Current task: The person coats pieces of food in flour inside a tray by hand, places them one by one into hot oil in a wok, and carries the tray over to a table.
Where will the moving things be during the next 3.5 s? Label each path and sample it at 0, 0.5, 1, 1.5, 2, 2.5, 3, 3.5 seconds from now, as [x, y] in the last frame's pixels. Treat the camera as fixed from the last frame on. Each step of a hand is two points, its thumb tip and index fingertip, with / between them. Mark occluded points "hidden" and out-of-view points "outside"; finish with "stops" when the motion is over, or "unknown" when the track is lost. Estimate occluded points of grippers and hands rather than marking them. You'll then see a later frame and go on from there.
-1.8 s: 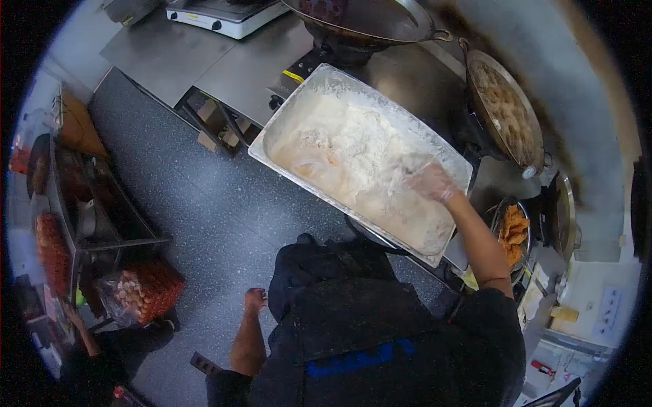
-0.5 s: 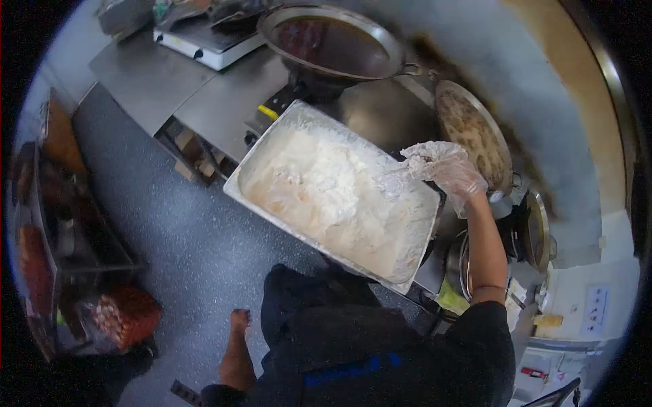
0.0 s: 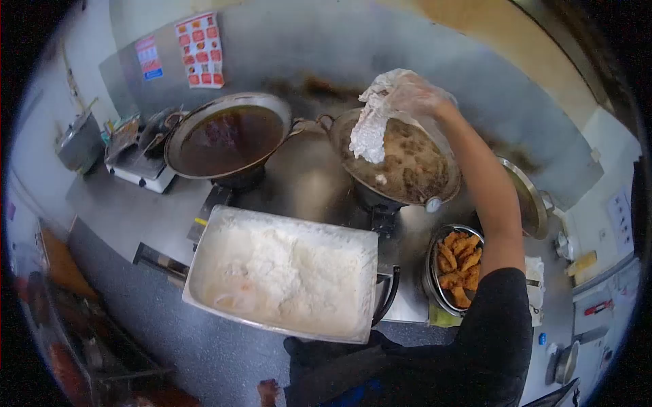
flour-coated chicken piece: [369, 134] [385, 121] [385, 129] hidden hidden hidden hidden hidden
flour-coated chicken piece: hidden hidden hidden hidden [282, 260] [270, 253] [297, 275] [288, 277]
left hand: [272, 377]/[274, 377] [309, 396]/[305, 396] [306, 402]/[303, 398] [266, 392]/[267, 391] outside [250, 398]/[252, 398] [257, 400]/[258, 400] [246, 392]/[248, 391]
right hand: [390, 104]/[394, 104] [391, 104]/[391, 102] [388, 81]/[382, 79] [299, 247]/[298, 243] [278, 252]/[286, 247] [261, 257]/[267, 252] [304, 275]/[305, 272] [278, 279]/[288, 270]

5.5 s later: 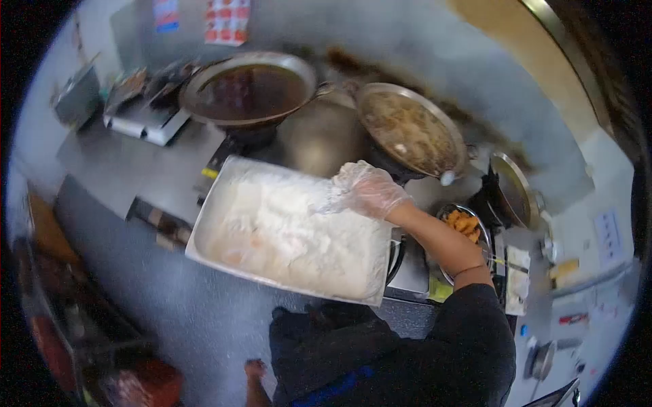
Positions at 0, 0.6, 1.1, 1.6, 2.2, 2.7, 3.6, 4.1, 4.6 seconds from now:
flour-coated chicken piece: [330, 197] [437, 118] [397, 117] hidden hidden hidden hidden hidden hidden
flour-coated chicken piece: hidden hidden hidden hidden [274, 260] [279, 251] [302, 225] [308, 218] [314, 220]
left hand: [256, 357]/[260, 358] [286, 346]/[286, 345] [297, 362]/[295, 361] [306, 369]/[302, 345] outside outside [258, 401]/[261, 398] outside [254, 393]/[277, 399]
right hand: [346, 194]/[351, 184] [440, 111]/[441, 108] [407, 111]/[409, 111] [379, 126]/[358, 118] [280, 262]/[281, 256] [284, 253]/[278, 243] [305, 225]/[303, 208] [311, 222]/[307, 206] [314, 214]/[321, 206]

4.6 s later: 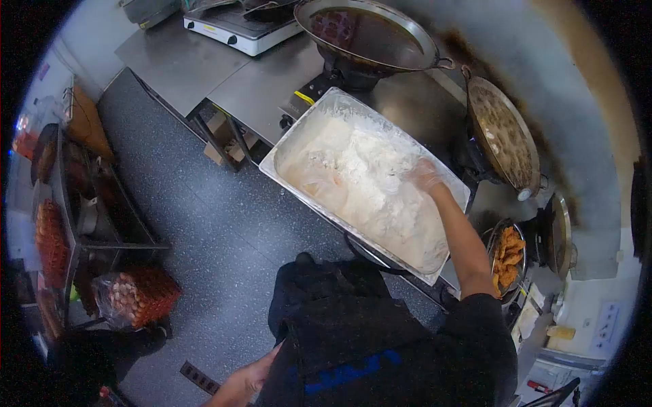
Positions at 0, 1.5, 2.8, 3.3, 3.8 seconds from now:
flour-coated chicken piece: [401, 181] [403, 183] [388, 198] [384, 197] [393, 194]
right hand: [405, 175]/[413, 171] [401, 183]/[404, 175] [402, 197]/[401, 185] [393, 207]/[400, 197] [399, 197]/[405, 188]

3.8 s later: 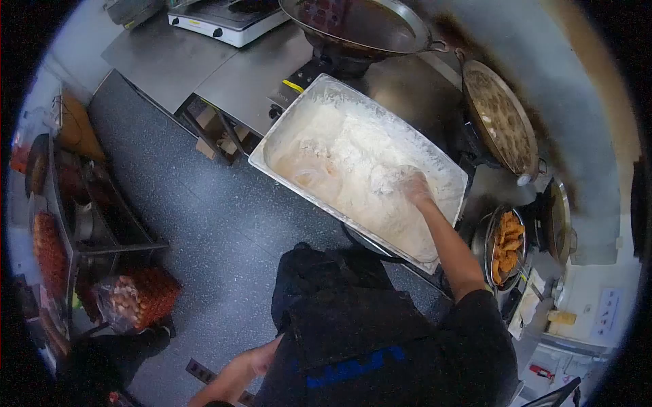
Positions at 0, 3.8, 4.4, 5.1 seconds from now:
right hand: [395, 184]/[400, 174] [420, 202]/[403, 194] [386, 201]/[383, 193] [358, 178]/[357, 164]

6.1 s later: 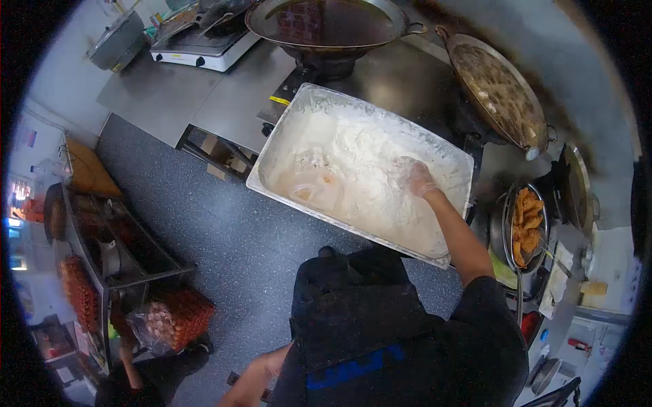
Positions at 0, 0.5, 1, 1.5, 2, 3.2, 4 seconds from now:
flour-coated chicken piece: [403, 175] [396, 179] [403, 178] [408, 172] [417, 172] [523, 107] hidden
clear plastic bag: [312, 186] [312, 186] [314, 178] [310, 144] [317, 139] [328, 174] [327, 121]
left hand: [307, 340]/[317, 346] [312, 260]/[323, 229] [304, 165]/[304, 161] [301, 114]/[300, 109] [307, 111]/[306, 104] [327, 151]/[322, 149] [312, 93]/[309, 91]
right hand: [398, 177]/[399, 168] [393, 187]/[400, 176] [408, 171]/[403, 163] [406, 176]/[410, 168] [416, 170]/[415, 167] [528, 111]/[527, 105] [328, 180]/[316, 164]

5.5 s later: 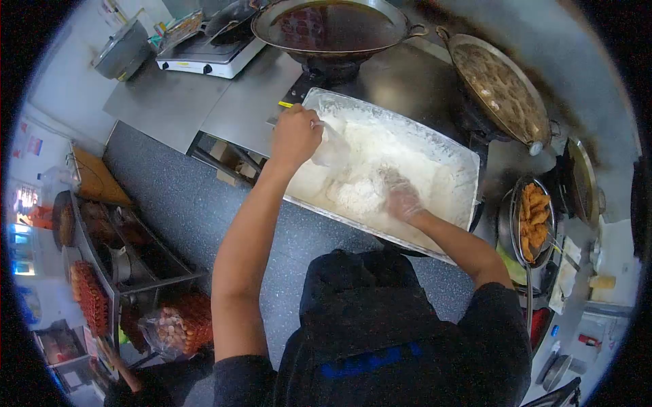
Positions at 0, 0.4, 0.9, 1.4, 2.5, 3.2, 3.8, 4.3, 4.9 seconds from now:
flour-coated chicken piece: [385, 187] [406, 182] [403, 186] [403, 186] [398, 184] [410, 173] [436, 171] [534, 71] [486, 56]
clear plastic bag: [329, 149] [330, 159] [328, 150] [320, 155] [309, 176] [311, 180] [324, 182] [334, 178] [334, 173]
left hand: [315, 126]/[314, 123] [315, 137]/[313, 134] [310, 130]/[308, 126] [304, 135]/[301, 132] [293, 159]/[293, 156] [298, 161]/[298, 157] [309, 167]/[308, 164] [315, 166]/[313, 162] [313, 161]/[311, 158]
right hand: [385, 192]/[386, 171] [412, 186]/[408, 171] [423, 185]/[429, 178] [409, 182]/[406, 176] [411, 176]/[415, 169] [423, 162]/[432, 151] [452, 154]/[446, 146] [539, 61]/[533, 52] [496, 49]/[494, 47]

